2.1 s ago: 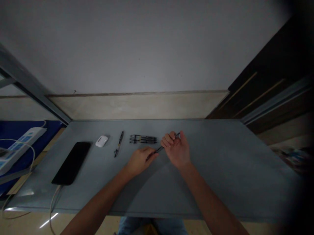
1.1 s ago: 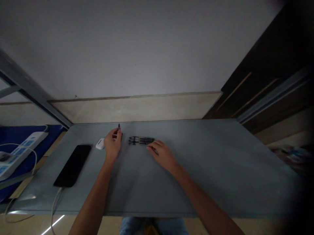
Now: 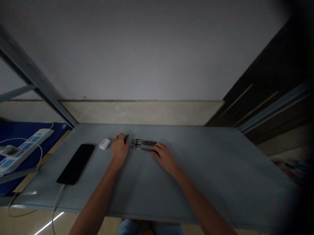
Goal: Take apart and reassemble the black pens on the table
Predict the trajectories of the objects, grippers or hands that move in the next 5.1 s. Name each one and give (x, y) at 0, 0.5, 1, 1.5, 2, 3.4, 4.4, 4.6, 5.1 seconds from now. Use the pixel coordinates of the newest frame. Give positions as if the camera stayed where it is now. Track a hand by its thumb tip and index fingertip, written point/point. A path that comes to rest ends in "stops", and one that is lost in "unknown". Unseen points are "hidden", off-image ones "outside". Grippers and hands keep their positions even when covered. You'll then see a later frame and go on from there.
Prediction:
black click pen: (144, 149) (144, 147) (149, 147) (150, 149) (151, 148) stops
left hand: (127, 140)/(124, 134) (127, 137)/(125, 133) (147, 148)/(147, 145) (150, 152)/(148, 151) (149, 149)/(148, 149) (150, 151)/(151, 149) (152, 151)/(151, 152) (151, 150)/(151, 151) (151, 151)/(150, 153)
right hand: (152, 152)/(150, 151) (155, 149)/(152, 148) (155, 149)/(152, 147) (153, 152)/(151, 153) (154, 148)/(153, 150) (154, 147)/(151, 145) (154, 149)/(154, 154) (154, 149)/(152, 148) (157, 147)/(155, 146)

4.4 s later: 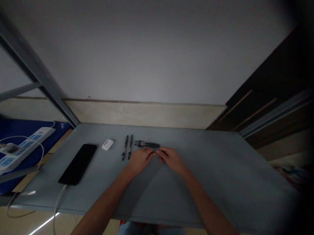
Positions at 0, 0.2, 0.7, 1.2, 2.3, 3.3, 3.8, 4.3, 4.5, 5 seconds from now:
black click pen: (155, 152) (155, 151) (156, 151) (149, 149) (155, 151) (152, 146) stops
left hand: (155, 154)/(154, 155) (155, 153)/(154, 153) (155, 153)/(153, 155) (152, 149)/(150, 152) (154, 152)/(154, 153) (144, 141)/(144, 150) stops
right hand: (158, 151)/(157, 156) (158, 152)/(156, 150) (160, 149)/(158, 148) unknown

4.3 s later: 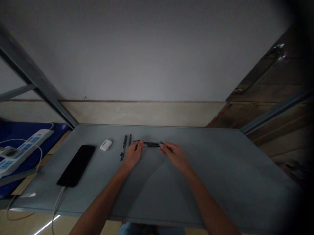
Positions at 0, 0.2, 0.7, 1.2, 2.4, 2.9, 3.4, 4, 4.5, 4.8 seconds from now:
left hand: (142, 141)/(142, 150) (142, 142)/(141, 150) (142, 141)/(141, 150) (142, 142)/(142, 150) (146, 144)/(145, 152) (153, 152)/(152, 154) (150, 149)/(151, 150) (151, 149)/(151, 150) (151, 150)/(152, 151) (153, 153)/(153, 152)
right hand: (161, 145)/(162, 152) (161, 146)/(160, 148) (160, 146)/(159, 148) (161, 145)/(160, 149) (163, 143)/(161, 146) (158, 147)/(158, 151) (163, 146)/(164, 144) (166, 141)/(164, 141) (163, 143)/(161, 144) (157, 149)/(156, 147)

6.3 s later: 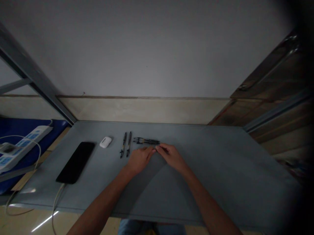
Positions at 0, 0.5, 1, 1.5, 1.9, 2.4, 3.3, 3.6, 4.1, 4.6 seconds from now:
black click pen: (155, 150) (154, 151) (154, 150) (155, 153) (154, 150) (154, 151) (149, 142) (156, 143) (163, 150) (179, 143)
left hand: (156, 152)/(154, 152) (156, 153)/(155, 149) (156, 152)/(153, 151) (158, 155)/(156, 151) (156, 152)/(153, 152) (156, 153)/(155, 152) (144, 138)/(143, 139) (153, 145)/(149, 151) (162, 158)/(154, 160) (161, 159)/(156, 163)
right hand: (157, 147)/(159, 154) (157, 147)/(160, 155) (157, 147)/(160, 156) (156, 147)/(161, 158) (156, 148)/(158, 155) (156, 148)/(159, 156) (163, 143)/(159, 141) (171, 138)/(164, 138) (175, 135)/(169, 145) (194, 133)/(190, 143)

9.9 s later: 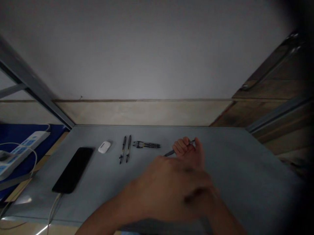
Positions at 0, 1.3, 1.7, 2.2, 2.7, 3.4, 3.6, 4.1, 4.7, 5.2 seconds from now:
black click pen: (179, 148) (168, 150) (144, 142) (121, 141) (125, 146) (125, 149) stops
black click pen: (147, 146) (147, 146) (147, 146) (147, 146) (147, 146) (147, 146) (146, 149) (150, 151) (152, 153) (154, 152)
right hand: (194, 137)/(191, 146) (189, 137)/(180, 143) (161, 150)/(158, 157) (152, 158)/(154, 164) (154, 155)/(154, 160) (157, 155)/(152, 151) (157, 155)/(151, 149) (156, 155)/(152, 150) (155, 156)/(152, 156) (158, 150)/(157, 154)

